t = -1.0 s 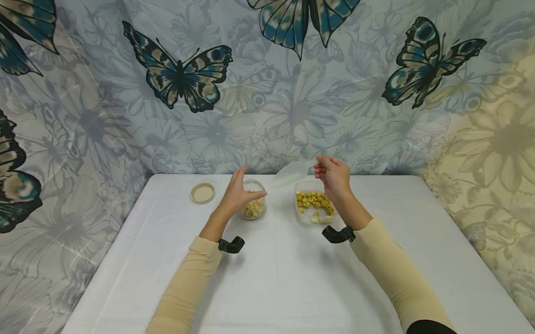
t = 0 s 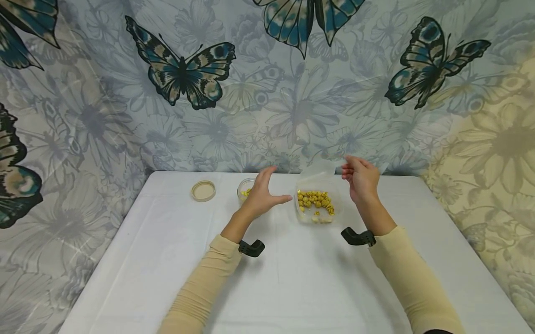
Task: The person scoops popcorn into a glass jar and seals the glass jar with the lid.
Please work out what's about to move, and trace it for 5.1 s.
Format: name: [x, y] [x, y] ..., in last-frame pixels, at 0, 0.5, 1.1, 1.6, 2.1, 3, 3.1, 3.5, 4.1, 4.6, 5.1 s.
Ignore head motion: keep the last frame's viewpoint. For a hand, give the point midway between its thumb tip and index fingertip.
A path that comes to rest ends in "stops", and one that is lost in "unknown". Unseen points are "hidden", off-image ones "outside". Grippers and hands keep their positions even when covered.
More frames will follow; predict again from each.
translucent plastic scoop: [318, 170] [326, 176] [334, 180] [340, 185] [337, 187] [329, 193] [326, 194] [322, 202] stops
right hand: [354, 156] [361, 161] [365, 165] [369, 170] [358, 172] [351, 175] [349, 177] [348, 189] stops

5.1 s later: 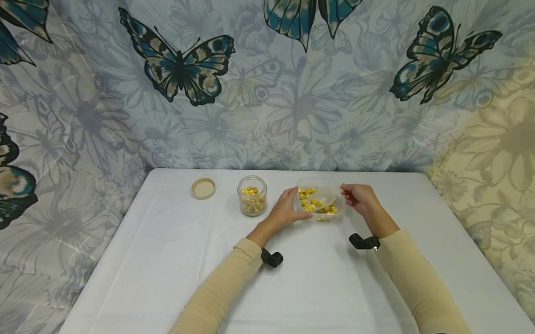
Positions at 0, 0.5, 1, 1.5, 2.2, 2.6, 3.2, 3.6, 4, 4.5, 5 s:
translucent plastic scoop: [323, 199] [321, 199] [322, 196] [322, 196] [324, 195] [324, 195] [322, 192] [323, 188] [322, 186] [320, 181] [315, 176]
right hand: [349, 186] [346, 185] [351, 186] [354, 186] [357, 186] [357, 185] [358, 181] [358, 177] [357, 174] [354, 170] [347, 166]

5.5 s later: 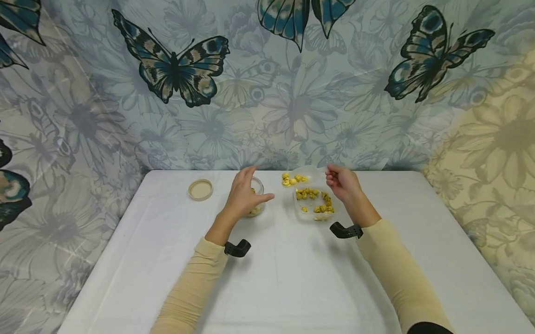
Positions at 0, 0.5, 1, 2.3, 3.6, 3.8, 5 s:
translucent plastic scoop: [304, 176] [294, 175] [283, 174] [274, 170] [276, 173] [277, 172] [295, 175]
left hand: [271, 180] [260, 182] [255, 187] stops
right hand: [336, 164] [327, 164] [316, 162] [301, 152] [305, 156] [305, 157] [329, 161]

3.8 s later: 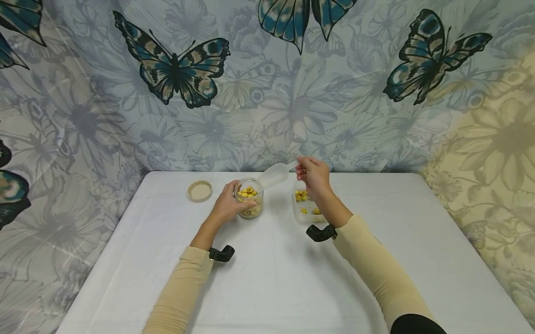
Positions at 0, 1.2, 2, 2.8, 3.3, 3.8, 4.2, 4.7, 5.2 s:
translucent plastic scoop: [277, 173] [294, 176] [316, 185] [318, 195] stops
right hand: [305, 158] [328, 163] [350, 176] [354, 186] [353, 189] [352, 192] [358, 192] [359, 185] [344, 182]

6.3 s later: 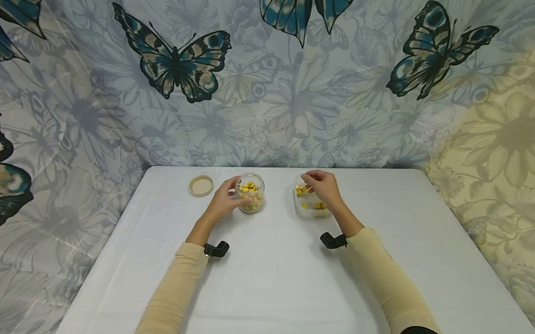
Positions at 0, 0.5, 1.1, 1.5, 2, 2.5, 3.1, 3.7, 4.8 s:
left hand: [253, 187] [251, 188] [251, 189] [251, 189] [250, 190] [250, 190] [245, 190] [228, 180] [209, 181]
right hand: [310, 174] [293, 175] [274, 178] [266, 185] [262, 186] stops

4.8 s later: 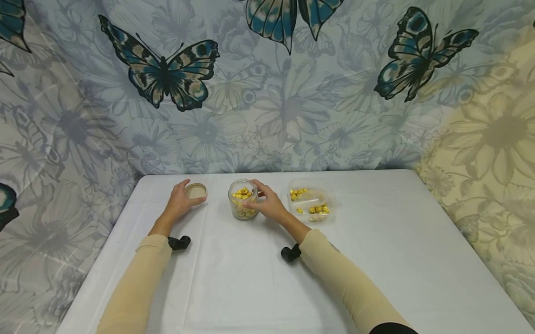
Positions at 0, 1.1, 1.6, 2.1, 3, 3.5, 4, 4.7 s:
round beige jar lid: [196, 193] [197, 195] [198, 193] [204, 191] [213, 190] [212, 188] [217, 184] [217, 184]
left hand: [202, 188] [203, 194] [204, 192] [210, 190] [222, 190] [220, 184] [225, 181] [228, 182]

